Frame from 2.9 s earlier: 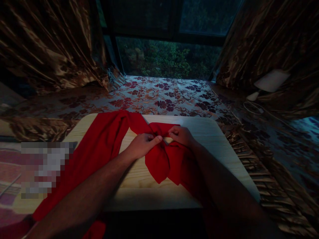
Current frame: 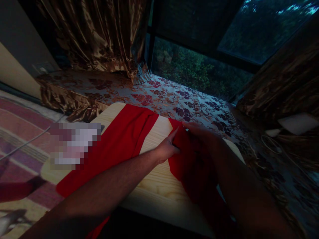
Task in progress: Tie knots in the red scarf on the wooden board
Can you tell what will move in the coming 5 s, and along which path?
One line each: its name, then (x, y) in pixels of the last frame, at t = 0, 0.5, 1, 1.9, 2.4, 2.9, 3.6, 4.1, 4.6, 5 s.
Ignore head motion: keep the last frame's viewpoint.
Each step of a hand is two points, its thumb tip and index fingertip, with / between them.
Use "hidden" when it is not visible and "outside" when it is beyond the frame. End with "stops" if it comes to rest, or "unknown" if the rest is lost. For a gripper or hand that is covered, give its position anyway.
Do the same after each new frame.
red fringed scarf: (186, 158) (185, 162) (188, 162) (189, 161) (193, 166) (193, 165) (193, 165) (191, 167) (183, 163) (186, 163)
left hand: (181, 153)/(186, 128) (184, 152)/(187, 144) (184, 154)/(187, 144) (178, 152)/(187, 142) (176, 147)/(176, 142) (176, 139)/(175, 135) (178, 138)/(174, 125) (179, 155)/(180, 138) (151, 119)/(159, 122) (170, 135)/(167, 134)
right hand: (181, 126)/(183, 131) (184, 140)/(184, 140) (187, 129)/(188, 122) (218, 106)/(217, 97) (217, 127)/(219, 129) (209, 138)/(214, 139) (213, 139)/(212, 136) (193, 174)/(196, 153) (235, 142)/(223, 144) (219, 144)/(217, 145)

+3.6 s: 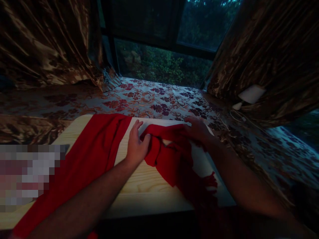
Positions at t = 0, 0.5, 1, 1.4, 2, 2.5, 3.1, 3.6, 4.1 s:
left hand: (149, 134)/(144, 123) (157, 150)/(156, 133) (120, 123)/(131, 124) (144, 134)/(142, 133) (152, 144)/(148, 142) (151, 141)/(148, 137) (153, 136)/(146, 138) (153, 137)/(155, 129) (156, 140)/(157, 131)
right hand: (184, 126)/(184, 123) (171, 162)/(173, 142) (203, 123)/(195, 127) (191, 128)/(190, 129) (160, 133)/(158, 130) (161, 129)/(160, 127) (172, 126)/(168, 124) (152, 121)/(149, 120) (157, 125)/(157, 122)

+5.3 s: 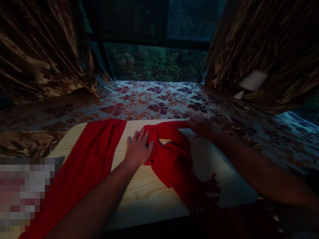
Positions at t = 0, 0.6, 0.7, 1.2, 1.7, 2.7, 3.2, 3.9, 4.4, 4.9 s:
red fringed scarf: (168, 153) (169, 152) (168, 151) (162, 154) (161, 154) (162, 154) (160, 156) (163, 152) (166, 149) (161, 148)
left hand: (152, 142)/(148, 131) (149, 140)/(146, 129) (149, 139)/(147, 130) (149, 143)/(152, 132) (153, 153)/(157, 147) (158, 160)/(155, 149) (154, 155)/(150, 151) (159, 173)/(168, 154) (155, 155)/(160, 139) (126, 126)/(128, 125)
right hand: (191, 124)/(190, 124) (206, 131)/(206, 131) (197, 133)/(195, 133) (167, 163)/(162, 147) (169, 156)/(164, 144) (172, 156)/(167, 154) (169, 171)/(164, 164) (163, 160)/(162, 141) (174, 131)/(168, 132) (204, 115)/(199, 124)

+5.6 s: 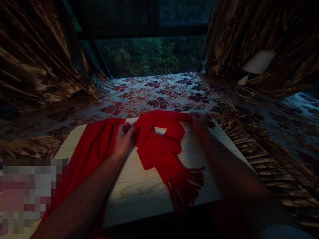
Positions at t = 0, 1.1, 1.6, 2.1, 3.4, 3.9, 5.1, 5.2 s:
red fringed scarf: (160, 143) (160, 143) (159, 144) (157, 142) (157, 142) (155, 144) (152, 149) (152, 147)
left hand: (134, 128)/(129, 124) (139, 133)/(136, 125) (150, 144)/(152, 139) (146, 138)/(142, 140) (130, 139)/(132, 144) (129, 153)/(135, 155) (147, 139)/(145, 147) (143, 135)/(143, 140)
right hand: (191, 111)/(190, 118) (187, 115)/(188, 121) (166, 149)/(160, 137) (167, 145)/(171, 143) (174, 134)/(180, 139) (174, 135)/(178, 139) (167, 152)/(167, 154) (168, 154)/(168, 154)

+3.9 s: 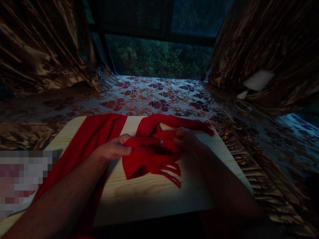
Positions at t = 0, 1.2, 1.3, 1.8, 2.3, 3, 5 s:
left hand: (132, 150)/(135, 154) (149, 139)/(145, 147) (146, 134)/(144, 139) (139, 137)/(144, 120) (148, 147)/(153, 127) (152, 147)/(153, 145) (112, 117)/(127, 117)
right hand: (175, 138)/(178, 142) (167, 154)/(166, 156) (168, 156)/(168, 157) (160, 160)/(148, 142) (169, 138)/(161, 129) (188, 128)/(187, 118) (212, 115)/(208, 111)

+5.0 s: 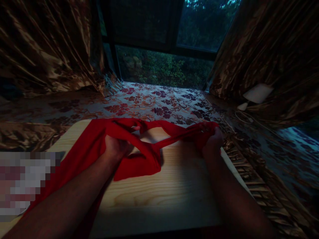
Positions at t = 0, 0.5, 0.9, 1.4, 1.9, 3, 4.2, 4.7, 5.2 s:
red fringed scarf: (156, 147) (156, 141) (155, 145) (158, 148) (165, 144) (162, 142) (161, 143) (158, 147) (155, 150)
right hand: (215, 125)/(210, 121) (196, 130)/(200, 121) (173, 140)/(177, 130) (192, 138)/(193, 137) (198, 129)/(199, 128) (184, 145)/(183, 144) (189, 132)/(187, 125) (191, 136)/(191, 130) (184, 134)/(186, 124)

